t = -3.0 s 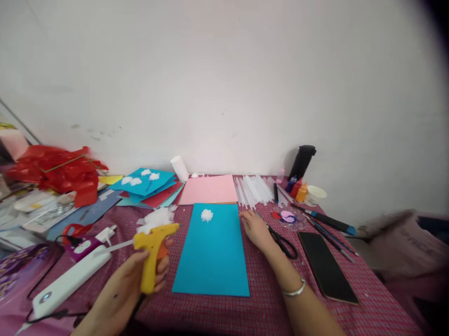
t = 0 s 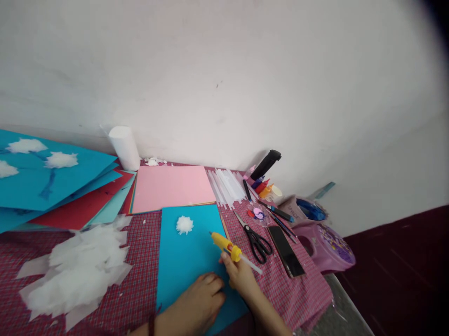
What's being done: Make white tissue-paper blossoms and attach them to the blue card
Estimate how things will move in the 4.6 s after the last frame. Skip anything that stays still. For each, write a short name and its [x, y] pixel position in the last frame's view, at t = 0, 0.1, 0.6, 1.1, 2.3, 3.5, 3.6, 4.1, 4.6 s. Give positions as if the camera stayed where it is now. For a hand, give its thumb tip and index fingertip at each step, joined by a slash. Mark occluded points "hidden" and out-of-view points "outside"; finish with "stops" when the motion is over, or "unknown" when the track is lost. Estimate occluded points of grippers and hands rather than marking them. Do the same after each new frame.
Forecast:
yellow hot glue gun: [227, 247] [227, 247] [228, 247] [230, 247] [232, 246] [232, 241] stops
left hand: [220, 307]/[224, 306] [220, 307]/[224, 307] [220, 308]/[222, 306] [221, 309]/[223, 307] [223, 309]/[222, 307] [224, 308]/[223, 308] [224, 308]/[223, 308] [227, 313]/[220, 310] [225, 309]/[218, 308]
right hand: [222, 253]/[222, 258] [222, 253]/[221, 258] [220, 252]/[222, 257] [223, 252]/[224, 257] [224, 253]/[229, 259] [223, 249]/[229, 252] [225, 247]/[228, 249] [226, 250]/[233, 255] [228, 252]/[232, 252]

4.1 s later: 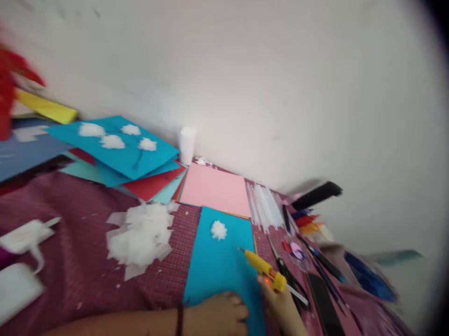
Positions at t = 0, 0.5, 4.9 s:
yellow hot glue gun: [267, 272] [264, 269] [277, 276]
left hand: outside outside/[234, 333] outside
right hand: [255, 273]/[260, 282] [256, 276]/[258, 278] [287, 271]/[264, 273]

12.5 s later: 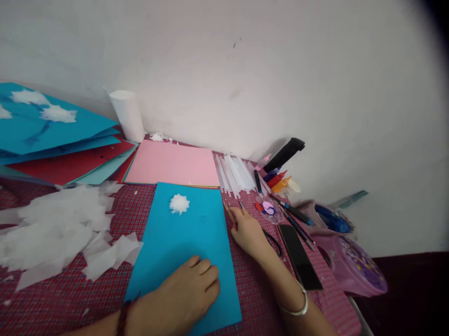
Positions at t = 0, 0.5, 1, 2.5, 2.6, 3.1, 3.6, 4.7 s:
wooden pencil: [229, 214] [237, 223] [226, 231] [227, 237] [221, 247] [222, 241] [226, 239] [228, 233]
white tissue square: hidden hidden hidden [130, 259] [163, 258] [209, 251] [213, 255] [216, 245]
left hand: [213, 295]/[214, 291] [215, 295]/[214, 288] [205, 317]/[200, 312] [118, 270]/[114, 278] [154, 266]/[156, 272] [201, 256]/[204, 250] [199, 260]/[202, 260] [202, 249]/[198, 231]
right hand: [238, 223]/[230, 210] [242, 221]/[234, 217] [220, 236]/[221, 236] [221, 248]/[221, 247] [220, 259]/[222, 256] [219, 255]/[225, 249] [223, 250]/[227, 246] [226, 241]/[228, 240]

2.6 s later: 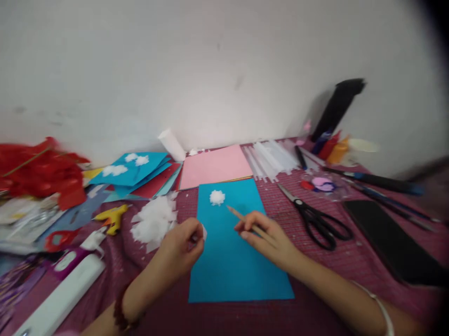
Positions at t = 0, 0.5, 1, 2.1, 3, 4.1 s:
wooden pencil: [249, 225] [252, 220] [255, 218] [259, 214] [268, 206] [281, 199]
white tissue square: [203, 232] [238, 228] [243, 232] [245, 223] [256, 208] [241, 184]
left hand: [199, 237]/[200, 241] [234, 232]/[236, 228] [233, 236]/[236, 236] [235, 228]/[232, 216] [251, 210]/[256, 213] [239, 185]/[241, 192]
right hand: [244, 232]/[249, 231] [247, 230]/[253, 226] [248, 225]/[254, 223] [254, 220]/[257, 219] [261, 208]/[266, 209] [273, 194]/[265, 195]

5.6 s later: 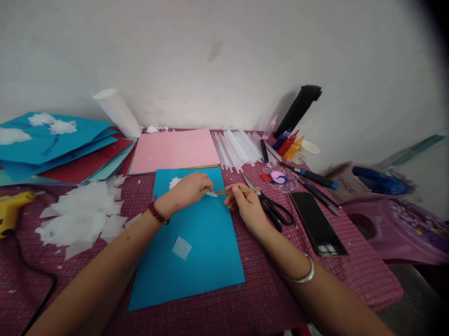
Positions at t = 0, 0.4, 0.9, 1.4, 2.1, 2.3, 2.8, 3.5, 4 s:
wooden pencil: [236, 191] [237, 191] [234, 192] [233, 191] [240, 189] [240, 188] [232, 190] [212, 172] [202, 169]
left hand: [207, 188]/[211, 194] [205, 188]/[207, 196] [205, 186]/[208, 194] [206, 187]/[207, 191] [203, 188]/[203, 192] [200, 186]/[207, 185] [202, 186]/[203, 191] [193, 186]/[195, 192] [192, 186]/[193, 191]
right hand: [233, 186]/[226, 191] [234, 185]/[227, 191] [230, 186]/[223, 191] [228, 185]/[222, 190] [239, 182]/[233, 187] [238, 182]/[231, 186] [227, 184]/[221, 189] [203, 173]/[208, 184] [195, 171]/[202, 179]

